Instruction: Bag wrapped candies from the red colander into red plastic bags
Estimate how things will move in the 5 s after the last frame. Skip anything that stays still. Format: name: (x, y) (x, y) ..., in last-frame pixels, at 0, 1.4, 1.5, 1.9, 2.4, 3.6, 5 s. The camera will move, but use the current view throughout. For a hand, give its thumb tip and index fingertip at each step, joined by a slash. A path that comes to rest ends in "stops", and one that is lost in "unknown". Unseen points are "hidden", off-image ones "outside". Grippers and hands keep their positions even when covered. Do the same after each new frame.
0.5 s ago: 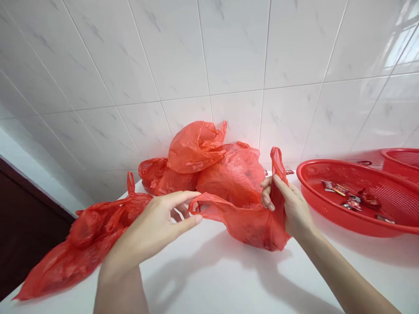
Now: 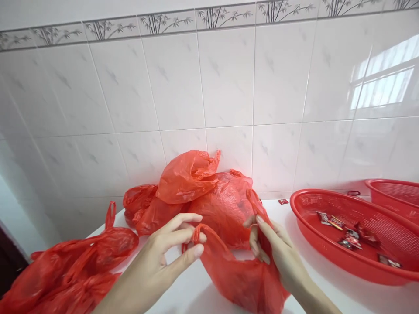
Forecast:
small red plastic bag of candies: (247, 281) (248, 300) (251, 301) (242, 294) (237, 295) (233, 278) outside
left hand: (199, 248)/(200, 249) (239, 245)/(231, 272) (241, 246)/(220, 279) (236, 232)/(233, 270) (231, 228)/(233, 249) (215, 229)/(214, 215) (267, 270)/(274, 290)
right hand: (255, 215)/(245, 228) (251, 263)/(247, 267) (253, 261)/(247, 262) (251, 250)/(241, 249) (247, 245)/(236, 248) (262, 244)/(272, 248) (277, 244)/(282, 239)

